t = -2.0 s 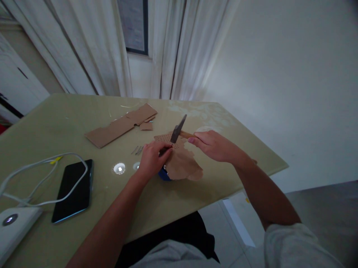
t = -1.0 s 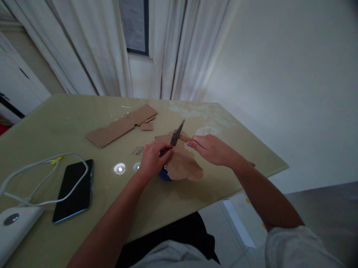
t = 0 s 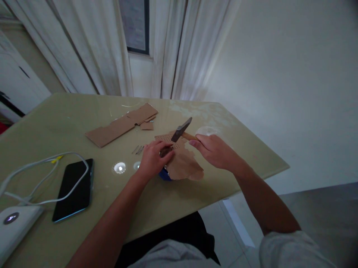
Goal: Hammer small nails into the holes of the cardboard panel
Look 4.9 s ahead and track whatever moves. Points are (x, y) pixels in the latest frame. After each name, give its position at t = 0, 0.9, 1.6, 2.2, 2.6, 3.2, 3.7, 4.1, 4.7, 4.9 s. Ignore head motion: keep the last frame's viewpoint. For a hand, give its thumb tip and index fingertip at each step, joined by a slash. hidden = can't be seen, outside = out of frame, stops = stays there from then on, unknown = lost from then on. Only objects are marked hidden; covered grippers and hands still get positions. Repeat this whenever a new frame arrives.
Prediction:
wooden-handled hammer: (190, 137) (186, 142) (217, 93) (247, 90) (236, 90) (218, 90) (204, 90) (257, 98) (211, 101) (201, 105)
left hand: (173, 151)/(173, 147) (174, 153)/(172, 145) (152, 138)/(149, 137) (174, 148)/(169, 147) (170, 143)/(166, 147) (168, 142)/(165, 149) (161, 139)/(164, 145) (147, 136)/(148, 143) (133, 148)/(133, 151) (134, 149)/(133, 152)
right hand: (188, 142)/(196, 150) (185, 146)/(192, 154) (218, 93)/(207, 109) (244, 91)/(225, 104) unknown

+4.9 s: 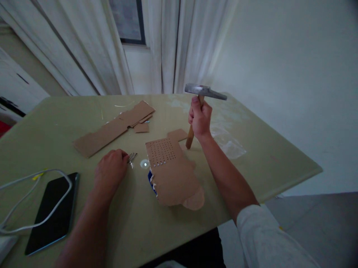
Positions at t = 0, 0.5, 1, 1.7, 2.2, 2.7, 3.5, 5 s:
wooden-handled hammer: (201, 100) (202, 100) (200, 99) (202, 98) (201, 98) (202, 99) (202, 99) (183, 138)
small metal nail: hidden hidden (141, 144) (163, 153) (166, 154) (167, 155) (168, 155) (170, 157)
left hand: (126, 155)/(127, 158) (127, 156)/(127, 158) (143, 145)/(144, 144) (162, 153)/(163, 152) (165, 155)/(165, 155) (166, 156)/(165, 155) (166, 156)/(167, 156) (166, 157)/(169, 157)
right hand: (194, 93)/(196, 111) (195, 93)/(196, 111) (194, 93)/(194, 110) (197, 91)/(194, 108) (195, 91)/(195, 111) (195, 91)/(195, 109) (195, 90)/(194, 108) (173, 147)/(177, 150)

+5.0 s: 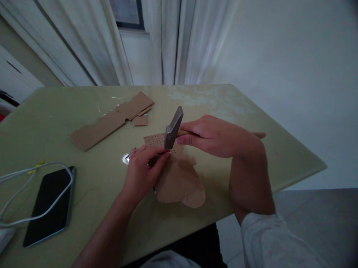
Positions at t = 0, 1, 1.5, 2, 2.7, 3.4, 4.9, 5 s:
wooden-handled hammer: (184, 132) (186, 131) (188, 127) (185, 131) (182, 135) hidden (177, 143) (176, 146)
left hand: (166, 152)/(169, 152) (166, 154)/(169, 154) (166, 154)/(169, 154) (166, 155)/(169, 155) (168, 156)/(169, 157) (169, 156)/(169, 158) (173, 159)/(170, 152) (173, 159)/(170, 153)

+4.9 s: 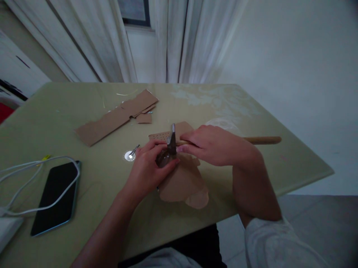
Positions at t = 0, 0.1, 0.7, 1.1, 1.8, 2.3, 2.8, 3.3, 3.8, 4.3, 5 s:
wooden-handled hammer: (181, 142) (180, 145) (222, 95) (238, 78) (220, 90) (221, 91) (221, 91) (219, 91) (219, 92) stops
small metal nail: hidden hidden hidden hidden hidden (156, 139) (173, 150) stops
left hand: (176, 158)/(174, 151) (176, 158)/(174, 152) (170, 151)/(169, 145) (135, 145)/(134, 144) (134, 148)/(136, 154) (155, 141)/(155, 136) (171, 151)/(172, 149) (172, 152)/(174, 150) stops
right hand: (178, 147)/(184, 150) (178, 148)/(185, 151) (202, 98)/(208, 118) (241, 61)/(216, 87) (221, 77)/(205, 94) (223, 80)/(204, 93) (212, 80)/(201, 93) (219, 83)/(203, 94) (222, 83)/(207, 100) (208, 90)/(197, 98) (218, 82)/(208, 100)

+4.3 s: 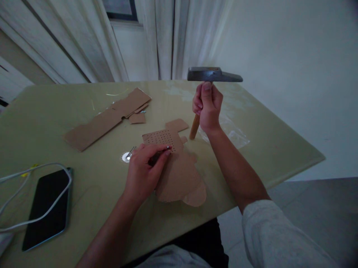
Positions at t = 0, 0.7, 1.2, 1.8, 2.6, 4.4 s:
wooden-handled hammer: (209, 86) (208, 85) (196, 90) (188, 132) (183, 134) (182, 137)
right hand: (199, 85)/(189, 93) (208, 76)/(200, 96) (183, 87)/(192, 102) (180, 142)/(184, 147) (176, 142)/(178, 146) (177, 144)/(176, 145)

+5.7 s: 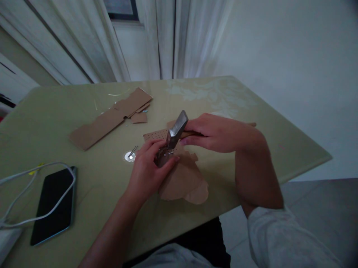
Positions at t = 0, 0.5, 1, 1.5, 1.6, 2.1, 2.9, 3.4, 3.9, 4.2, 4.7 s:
wooden-handled hammer: (186, 134) (184, 135) (179, 142) (180, 137) (179, 138) (173, 144) (171, 140) (205, 83) (214, 84) (215, 82) (209, 83)
left hand: (174, 155)/(171, 145) (175, 156)/(171, 143) (175, 156)/(171, 144) (156, 149)/(154, 130) (144, 144)/(138, 128) (152, 141)/(141, 132) (151, 141)/(145, 135) (136, 140)/(134, 136) (134, 150)/(134, 152) (132, 149)/(134, 152) (131, 150)/(135, 149)
right hand: (179, 142)/(172, 144) (180, 143)/(174, 146) (178, 146)/(173, 149) (175, 143)/(171, 144) (173, 144)/(171, 145) (170, 150)/(168, 152) (164, 146)/(162, 147) (194, 75)/(189, 90) (205, 77)/(194, 87) (208, 72)/(203, 89) (199, 77)/(189, 88)

